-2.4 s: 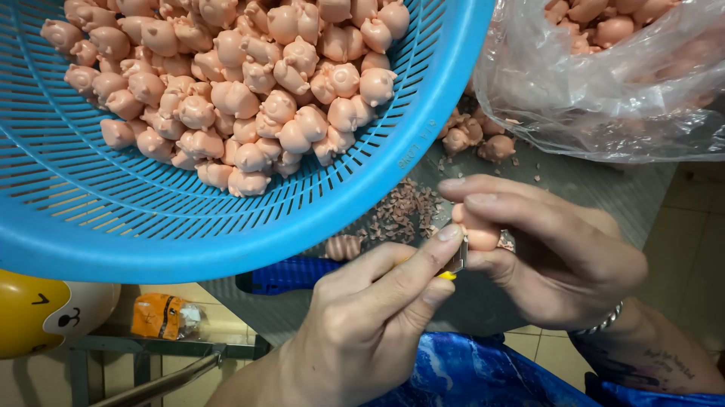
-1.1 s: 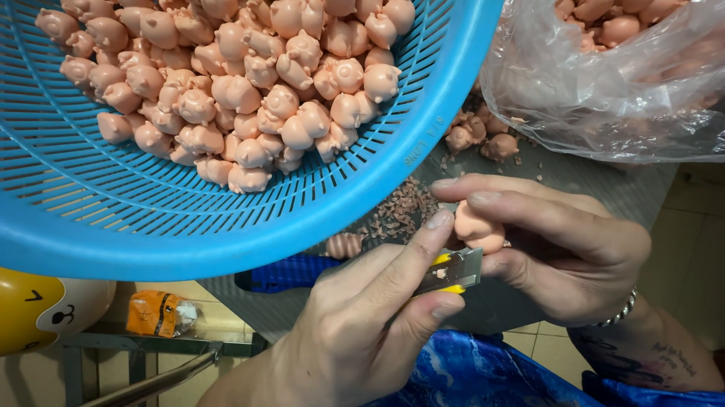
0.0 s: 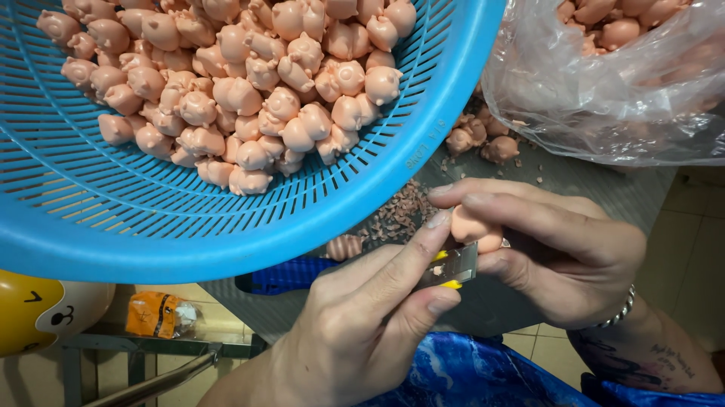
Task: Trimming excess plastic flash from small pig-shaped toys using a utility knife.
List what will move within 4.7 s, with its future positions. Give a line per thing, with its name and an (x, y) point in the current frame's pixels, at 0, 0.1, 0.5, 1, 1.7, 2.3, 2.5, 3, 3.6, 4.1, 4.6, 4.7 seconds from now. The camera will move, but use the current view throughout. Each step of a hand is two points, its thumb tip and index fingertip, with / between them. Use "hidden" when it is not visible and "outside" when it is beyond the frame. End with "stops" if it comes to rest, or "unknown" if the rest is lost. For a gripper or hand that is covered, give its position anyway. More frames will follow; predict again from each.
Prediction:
yellow utility knife: (446, 269) (439, 271) (407, 268) (411, 273) (432, 264) (450, 265) (449, 268) (443, 267) (449, 264) stops
pink pig toy: (476, 227) (488, 216) (316, 30) hidden hidden hidden hidden hidden hidden hidden hidden hidden
pink pig toy: hidden hidden hidden hidden (469, 210) (478, 224) (479, 228) (486, 221) (480, 214) (476, 219) stops
left hand: (449, 298)/(445, 227) (445, 298)/(428, 213) (426, 291)/(395, 201) (425, 294)/(397, 204) (443, 288)/(430, 209) (452, 287)/(449, 225) (452, 288)/(453, 231) (448, 287)/(445, 226) (451, 288)/(447, 228) (451, 285)/(456, 238) stops
right hand: (477, 270)/(468, 203) (488, 263)/(496, 167) (525, 161)/outside (435, 195)/(395, 154) (472, 245)/(470, 184) (477, 261)/(484, 209) (476, 260)/(487, 207) (506, 245)/(491, 193) (480, 261)/(474, 181) (476, 263)/(474, 181) (473, 253)/(473, 183) (473, 255)/(473, 185)

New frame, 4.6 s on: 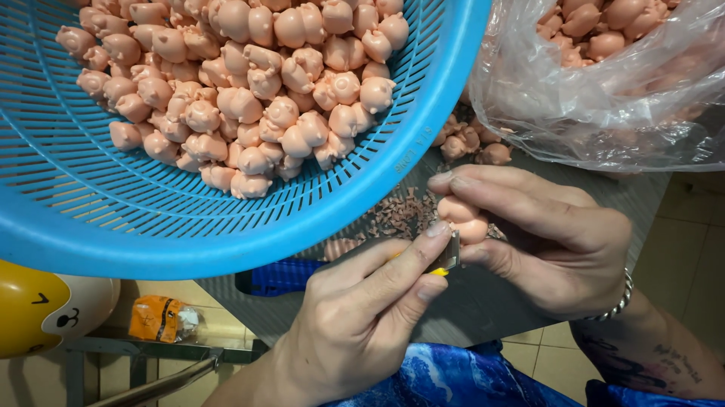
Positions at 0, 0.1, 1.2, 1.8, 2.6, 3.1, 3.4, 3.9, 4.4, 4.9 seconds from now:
yellow utility knife: (437, 261) (437, 263) (425, 265) (429, 261) (433, 265) (432, 263) (419, 270) (427, 290) (419, 288) (418, 290)
pink pig toy: (463, 219) (463, 221) (469, 211) (460, 222) (463, 228) (464, 228) (469, 222) (470, 225) (338, 120) (312, 118)
left hand: (438, 281)/(443, 239) (437, 284)/(442, 242) (435, 288)/(413, 210) (438, 284)/(425, 216) (439, 292)/(430, 222) (437, 287)/(432, 226) (424, 294)/(415, 215) (433, 318)/(440, 247) (427, 315)/(428, 263) (427, 320)/(431, 259)
right hand: (463, 254)/(461, 187) (463, 256)/(461, 189) (477, 252)/(467, 172) (467, 260)/(452, 190) (471, 260)/(449, 198) (473, 263)/(455, 205) (480, 257)/(462, 188) (481, 268)/(488, 188) (495, 140)/(563, 13) (496, 180)/(475, 115)

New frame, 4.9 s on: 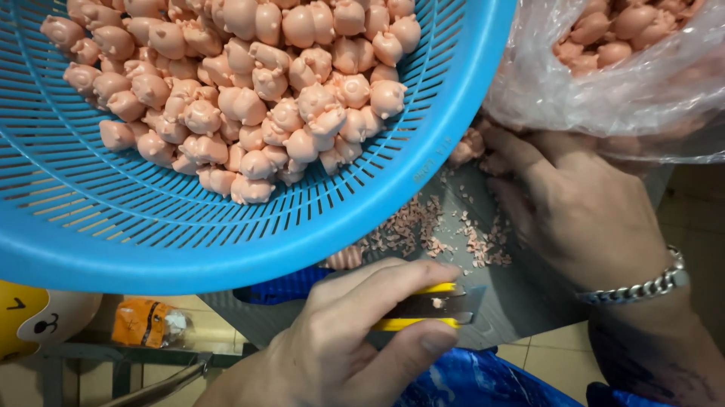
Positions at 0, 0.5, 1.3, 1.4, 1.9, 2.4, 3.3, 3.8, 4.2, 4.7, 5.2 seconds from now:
yellow utility knife: (436, 305) (433, 282) (435, 276) (435, 275) (431, 266) (430, 268) (417, 270) (429, 280) (440, 279) stops
pink pig toy: (496, 163) (477, 229) (486, 228) (486, 231) (480, 245) (499, 225) (481, 239) (497, 223) (493, 235) (485, 234) (480, 237)
left hand: (447, 338)/(450, 272) (442, 308)/(438, 222) (437, 299)/(442, 239) (438, 298)/(440, 238) (429, 288)/(434, 234) (431, 292)/(433, 230) (408, 294)/(426, 244) (440, 314)/(436, 230) (446, 306)/(461, 245) (452, 300)/(468, 251) (447, 301)/(460, 248)
right hand: (506, 186)/(488, 119) (487, 263)/(483, 212) (488, 261)/(488, 197) (487, 263)/(491, 195) (479, 265)/(484, 224) (507, 254)/(518, 195) (491, 279)/(471, 203) (505, 264)/(485, 199) (521, 241)/(479, 198) (507, 240)/(468, 199) (499, 239)/(471, 199)

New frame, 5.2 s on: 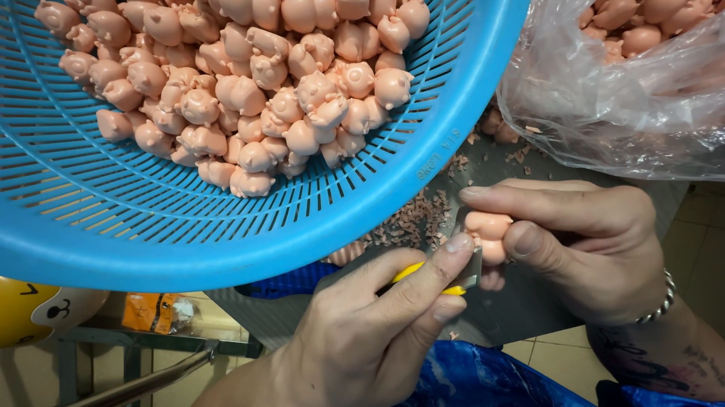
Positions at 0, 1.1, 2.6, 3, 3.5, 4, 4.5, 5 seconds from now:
yellow utility knife: (449, 279) (450, 281) (423, 253) (425, 251) (424, 250) (422, 248) (444, 273) (446, 276)
pink pig toy: (488, 236) (490, 237) (323, 15) stops
pink pig toy: hidden hidden hidden hidden (446, 185) (445, 195) (478, 220) (485, 228)
left hand: (452, 305)/(467, 250) (450, 305)/(469, 255) (426, 278)/(436, 210) (425, 275)/(429, 217) (431, 272)/(433, 203) (426, 273)/(430, 205) (442, 303)/(450, 229) (447, 301)/(452, 243)
right hand: (508, 238)/(479, 196) (507, 250)/(485, 208) (541, 176)/(515, 135) (449, 176)/(471, 139) (464, 188)/(458, 152) (455, 218)/(451, 176) (487, 282)/(460, 196) (479, 271)/(480, 200)

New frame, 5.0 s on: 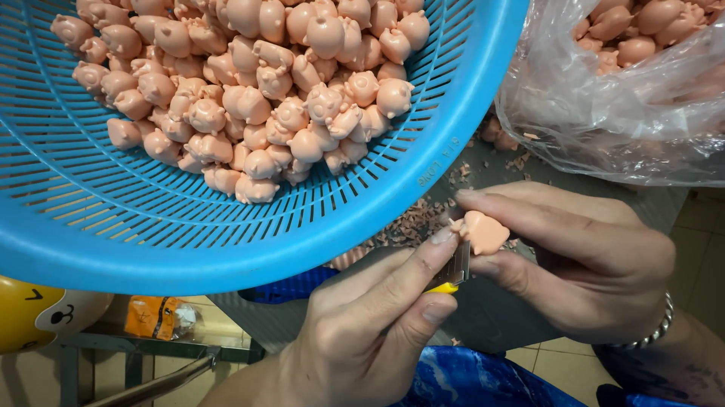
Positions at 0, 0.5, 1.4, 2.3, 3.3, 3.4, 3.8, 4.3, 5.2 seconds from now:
yellow utility knife: (444, 278) (444, 276) (444, 278) (447, 280) (445, 278) (444, 278) (441, 275) (434, 271) (429, 272)
pink pig toy: (483, 232) (479, 237) (491, 221) (482, 230) (479, 234) (478, 233) (484, 223) (509, 213) (356, 67)
left hand: (446, 303)/(450, 247) (446, 302)/(446, 248) (447, 304)/(448, 236) (451, 305)/(463, 251) (447, 303)/(457, 254) (446, 304)/(456, 254) (438, 302)/(446, 247) (433, 294)/(434, 233) (434, 302)/(407, 212)
right hand: (477, 274)/(477, 205) (477, 271)/(475, 211) (502, 273)/(475, 181) (488, 270)/(465, 196) (472, 263)/(465, 205) (470, 262)/(467, 206) (478, 258)/(473, 181) (517, 264)/(532, 140) (514, 168)/(509, 102)

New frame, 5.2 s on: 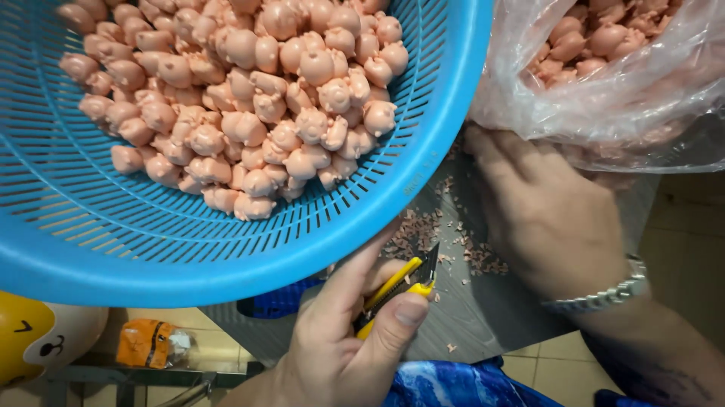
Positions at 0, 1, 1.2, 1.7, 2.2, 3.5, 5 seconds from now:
yellow utility knife: (410, 279) (421, 281) (425, 283) (426, 283) (423, 283) (427, 287) (429, 287)
pink pig toy: hidden (456, 232) (457, 235) (458, 240) (454, 251) (459, 238) (458, 243)
left hand: (416, 307)/(388, 225) (430, 308)/(418, 243) (429, 307)/(424, 251) (430, 308)/(429, 255) (426, 304)/(424, 255) (432, 312)/(438, 260) (433, 311)/(440, 266)
right hand: (487, 181)/(477, 122) (464, 271)/(463, 209) (459, 278)/(465, 213) (458, 282)/(467, 225) (461, 274)/(468, 241) (473, 275)/(456, 205) (460, 272)/(454, 223)

